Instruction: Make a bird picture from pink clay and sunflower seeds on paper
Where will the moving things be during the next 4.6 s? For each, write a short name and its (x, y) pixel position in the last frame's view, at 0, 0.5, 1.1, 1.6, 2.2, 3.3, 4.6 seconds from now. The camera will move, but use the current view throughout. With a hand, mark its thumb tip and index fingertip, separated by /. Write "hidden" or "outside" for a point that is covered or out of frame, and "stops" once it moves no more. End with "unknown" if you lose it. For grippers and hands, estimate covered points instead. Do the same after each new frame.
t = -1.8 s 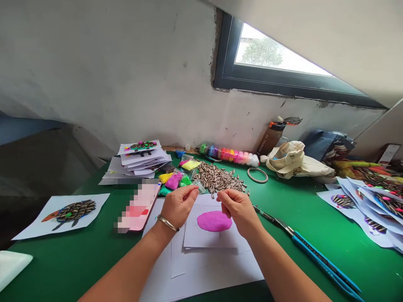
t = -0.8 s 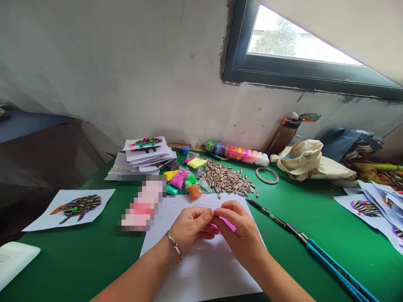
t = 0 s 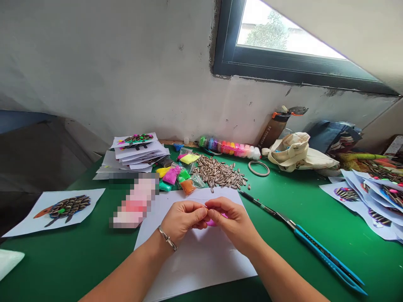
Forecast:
small orange clay piece: hidden (205, 211) (199, 216) (194, 219) (194, 219) stops
left hand: (210, 209)/(211, 213) (207, 204)/(208, 212) (186, 210)/(194, 209) (192, 221)/(194, 226) (191, 222)/(195, 225) (189, 222)/(194, 224) (189, 222)/(197, 220)
right hand: (209, 211)/(205, 208) (212, 209)/(206, 213) (199, 214)/(193, 220) (206, 217)/(196, 216) (206, 218)/(196, 217) (207, 225)/(195, 219) (203, 228)/(198, 226)

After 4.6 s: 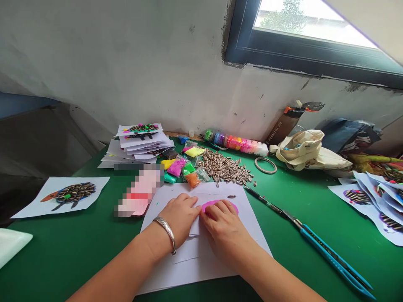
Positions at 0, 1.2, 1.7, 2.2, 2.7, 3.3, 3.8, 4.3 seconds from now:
left hand: (193, 214)/(201, 213) (191, 218)/(199, 216) (187, 215)/(196, 217) (186, 214)/(193, 217) (186, 214)/(192, 220) (188, 213)/(192, 222) (186, 216)/(199, 214) (186, 218)/(201, 210)
right hand: (207, 221)/(202, 219) (212, 219)/(201, 213) (203, 223)/(195, 214) (194, 229)/(192, 220) (197, 230)/(194, 220) (200, 232)/(198, 220) (200, 235)/(198, 220) (202, 242)/(200, 225)

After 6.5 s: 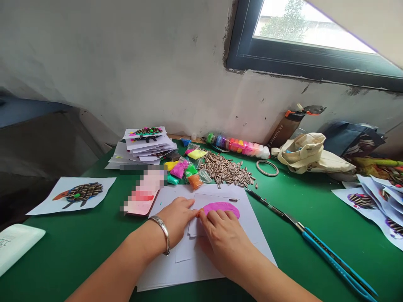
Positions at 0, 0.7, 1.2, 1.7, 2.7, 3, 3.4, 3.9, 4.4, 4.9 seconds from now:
left hand: (182, 221)/(199, 216) (184, 224)/(198, 216) (182, 221)/(198, 216) (182, 221)/(197, 216) (184, 219)/(196, 218) (186, 221)/(198, 219) (187, 219)/(199, 216) (187, 216)/(202, 209) (192, 218)/(203, 209) (190, 219)/(204, 207)
right hand: (201, 235)/(199, 214) (196, 237)/(199, 213) (192, 248)/(198, 218) (194, 246)/(196, 220) (198, 247)/(197, 220) (196, 246)/(198, 218) (198, 245)/(198, 223) (197, 244)/(198, 222) (198, 244)/(199, 227) (198, 244)/(198, 222)

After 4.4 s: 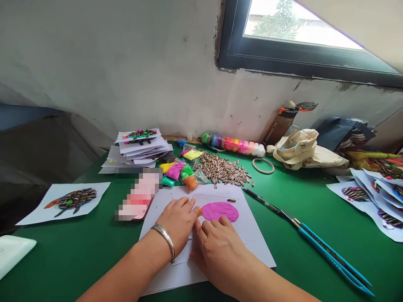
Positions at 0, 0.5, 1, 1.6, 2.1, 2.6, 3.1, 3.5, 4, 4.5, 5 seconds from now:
left hand: (188, 220)/(200, 210) (187, 222)/(200, 209) (184, 221)/(198, 207) (185, 225)/(199, 210) (185, 224)/(198, 214) (185, 224)/(198, 213) (185, 222)/(197, 213) (185, 221)/(199, 212) (177, 226)/(199, 209) stops
right hand: (195, 246)/(196, 229) (195, 247)/(195, 224) (199, 242)/(199, 218) (197, 237)/(198, 210) (200, 233)/(200, 209) (198, 244)/(195, 215) (198, 243)/(194, 215) (202, 238)/(199, 212) (236, 214)/(231, 205) (246, 229)/(232, 227) (237, 224)/(228, 224)

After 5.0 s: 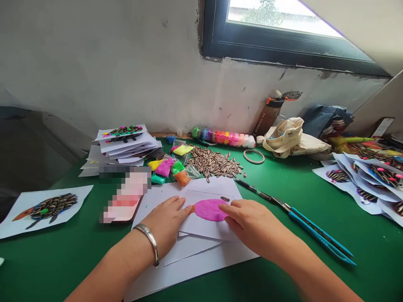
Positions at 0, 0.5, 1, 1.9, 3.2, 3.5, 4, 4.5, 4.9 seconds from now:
small orange clay piece: (192, 209) (190, 212) (189, 214) hidden (190, 213) (188, 215) (187, 217) (186, 220) (186, 220)
white paper card with pink clay oval: (211, 212) (210, 214) (211, 214) (210, 214) (211, 213) (211, 214) (203, 220) stops
left hand: (169, 225)/(193, 207) (176, 221)/(191, 213) (177, 217)/(189, 213) (165, 241)/(192, 211) (167, 224)/(189, 209) (169, 223)/(187, 215) (174, 224)/(186, 221) (175, 225)/(188, 223) (173, 228)/(189, 222)
right hand: (230, 216)/(221, 216) (225, 242)/(213, 237) (221, 239)/(216, 240) (219, 242)/(214, 242) (218, 238)/(215, 241) (212, 236)/(208, 238) (188, 245)/(185, 223) (192, 245)/(185, 227) (194, 236)/(187, 225)

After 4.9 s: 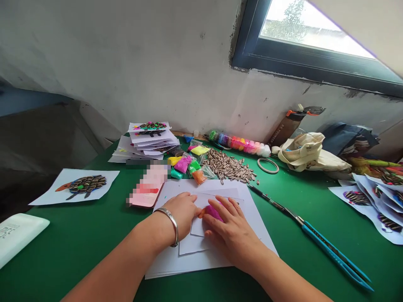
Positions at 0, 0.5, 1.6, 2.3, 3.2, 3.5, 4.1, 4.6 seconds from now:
left hand: (189, 220)/(202, 216) (192, 218)/(200, 218) (194, 215)/(194, 219) stops
right hand: (209, 229)/(202, 218) (211, 227)/(203, 216) (202, 231)/(199, 213) (201, 242)/(197, 217) (205, 234)/(202, 216) (205, 236)/(201, 216) (202, 244)/(196, 222) (207, 235)/(202, 219)

